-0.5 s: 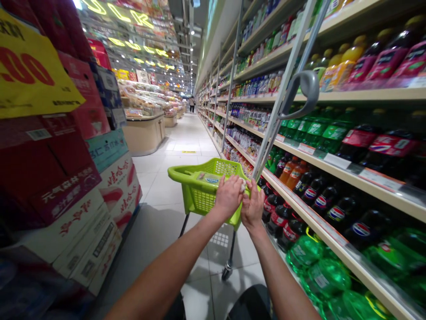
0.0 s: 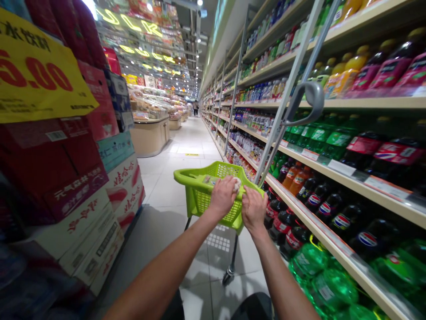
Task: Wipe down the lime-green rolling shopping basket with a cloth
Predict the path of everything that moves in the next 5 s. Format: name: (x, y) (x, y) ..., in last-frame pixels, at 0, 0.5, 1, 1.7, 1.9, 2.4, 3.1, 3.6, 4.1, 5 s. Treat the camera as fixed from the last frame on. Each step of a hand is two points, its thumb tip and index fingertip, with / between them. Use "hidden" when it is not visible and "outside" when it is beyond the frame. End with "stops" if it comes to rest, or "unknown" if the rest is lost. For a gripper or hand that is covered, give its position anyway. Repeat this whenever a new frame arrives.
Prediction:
lime-green rolling shopping basket: (212, 194) (221, 196) (223, 195) (222, 193) (221, 193) (221, 194) stops
small whitish cloth: (236, 185) (230, 181) (226, 179) (212, 174) (204, 172) (232, 181) (218, 175) (220, 176) (218, 175) (226, 180)
left hand: (233, 190)/(235, 180) (226, 187)/(229, 178) (224, 184)/(227, 176) (212, 178)/(214, 171) (203, 173)/(204, 170) (227, 186)/(232, 179) (219, 181)/(222, 173) (219, 182)/(222, 174) (216, 181)/(220, 172) (221, 186)/(227, 177)
right hand: (244, 195)/(243, 186) (238, 188)/(234, 185) (238, 190)/(238, 183) (239, 191)/(238, 183) (237, 192)/(238, 183) (242, 192)/(244, 179) (244, 192)/(252, 178) (249, 192)/(257, 178) (258, 186)/(263, 174) (241, 190)/(238, 184)

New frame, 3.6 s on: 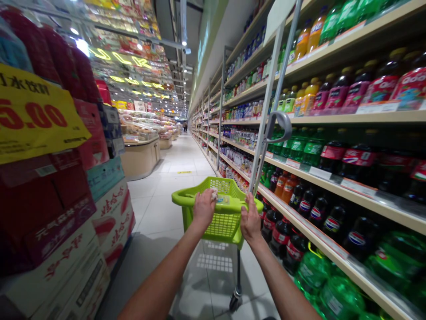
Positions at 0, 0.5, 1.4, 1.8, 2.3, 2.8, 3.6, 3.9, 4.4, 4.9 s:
small whitish cloth: (214, 194) (212, 193) (220, 197) (202, 197) (225, 199) (211, 204) (243, 214) (226, 206) (232, 210) (241, 213)
left hand: (214, 200)/(216, 191) (211, 199)/(214, 190) (216, 203)/(221, 194) (201, 199)/(203, 196) (221, 207)/(226, 198) (211, 206)/(213, 202) (239, 221)/(244, 211) (226, 208)/(229, 205) (228, 212)/(231, 207) (237, 217)/(242, 209)
right hand: (243, 207)/(249, 192) (250, 199)/(254, 187) (236, 205)/(232, 199) (234, 205)/(233, 198) (241, 202)/(237, 197) (232, 212)/(232, 199) (247, 209)/(242, 200) (254, 210)/(249, 198) (244, 211)/(241, 202) (247, 211)/(241, 204)

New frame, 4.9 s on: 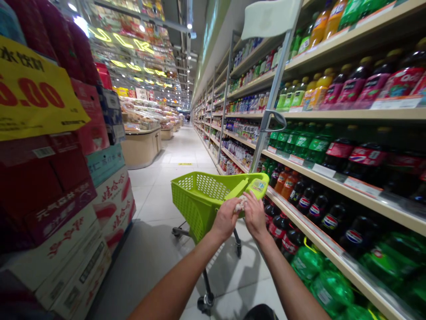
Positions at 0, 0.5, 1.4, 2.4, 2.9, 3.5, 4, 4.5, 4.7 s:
lime-green rolling shopping basket: (212, 203) (210, 203) (209, 205) (213, 219) (211, 220) (211, 221) (215, 216) stops
small whitish cloth: (240, 204) (234, 203) (225, 204) (200, 212) (199, 210) (174, 209) (184, 210) (198, 209) (210, 210)
left hand: (237, 209)/(241, 201) (228, 208)/(233, 199) (224, 204)/(229, 202) (197, 220)/(204, 209) (191, 220)/(198, 209) (172, 217)/(179, 208) (179, 219)/(186, 208) (194, 218)/(199, 207) (206, 217)/(211, 207)
right hand: (247, 203)/(241, 196) (245, 209)/(240, 202) (248, 213)/(244, 206) (233, 222)/(232, 211) (218, 225)/(219, 213) (225, 220)/(224, 212) (241, 217)/(241, 208) (247, 215)/(247, 206) (244, 218)/(243, 207)

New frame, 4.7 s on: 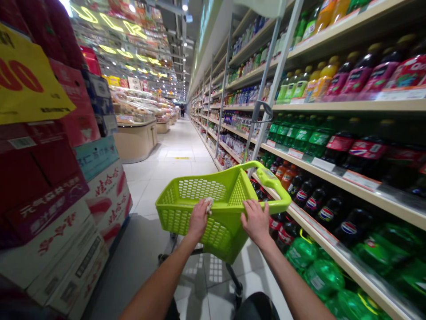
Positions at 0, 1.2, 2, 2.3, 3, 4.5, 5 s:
small whitish cloth: (209, 204) (247, 203) (234, 204) (257, 204) (239, 203) (219, 206) (217, 207)
left hand: (205, 211)/(210, 202) (239, 210)/(246, 201) (230, 210)/(236, 200) (251, 213)/(258, 205) (235, 207)/(240, 200) (213, 212)/(221, 204) (210, 214)/(218, 205)
right hand: (244, 212)/(242, 202) (254, 212)/(250, 199) (265, 206)/(262, 196) (260, 205)/(258, 196) (267, 204)/(265, 193) (241, 212)/(237, 207) (240, 212)/(237, 207)

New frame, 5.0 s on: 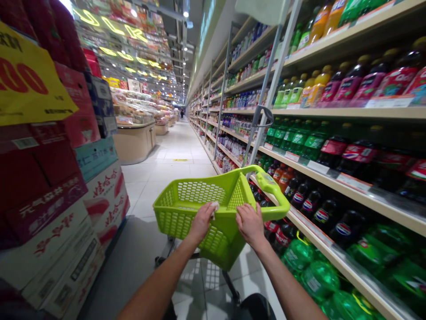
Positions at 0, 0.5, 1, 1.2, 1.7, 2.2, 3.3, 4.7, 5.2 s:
lime-green rolling shopping basket: (210, 214) (211, 214) (211, 215) (210, 216) (210, 217) (213, 220) (219, 223) (212, 226) (207, 221)
small whitish cloth: (215, 208) (217, 208) (207, 208) (180, 206) (181, 207) (174, 209) (209, 269) (270, 212) (261, 221)
left hand: (208, 215)/(216, 206) (209, 216)/(218, 207) (198, 216)/(207, 208) (180, 214)/(188, 205) (180, 215)/(188, 206) (166, 217)/(173, 206) (215, 273)/(211, 257) (213, 235)/(213, 214) (209, 236)/(212, 212)
right hand: (238, 213)/(234, 208) (237, 213)/(233, 208) (237, 214)/(233, 209) (237, 215)/(234, 210) (228, 219)/(226, 212) (227, 220)/(223, 213) (212, 254)/(211, 243) (267, 228)/(259, 217) (251, 231)/(241, 224)

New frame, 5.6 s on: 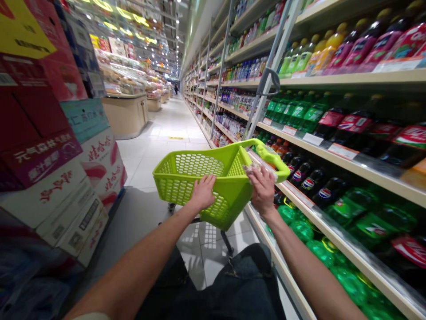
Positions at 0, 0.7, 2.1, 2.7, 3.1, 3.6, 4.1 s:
lime-green rolling shopping basket: (208, 180) (213, 182) (220, 184) (221, 184) (220, 183) (220, 180) (216, 178)
small whitish cloth: (260, 170) (240, 190) (211, 187) (196, 200) (187, 198) (196, 193) (207, 184)
left hand: (212, 196)/(216, 177) (202, 196)/(204, 178) (174, 197)/(178, 179) (157, 196)/(168, 181) (155, 196)/(168, 182) (167, 194)/(176, 178) (181, 189)/(190, 175)
right hand: (251, 188)/(242, 181) (230, 202)/(222, 198) (200, 200)/(192, 197) (184, 205)/(175, 201) (174, 207)/(169, 204) (188, 202)/(181, 199) (208, 195)/(200, 191)

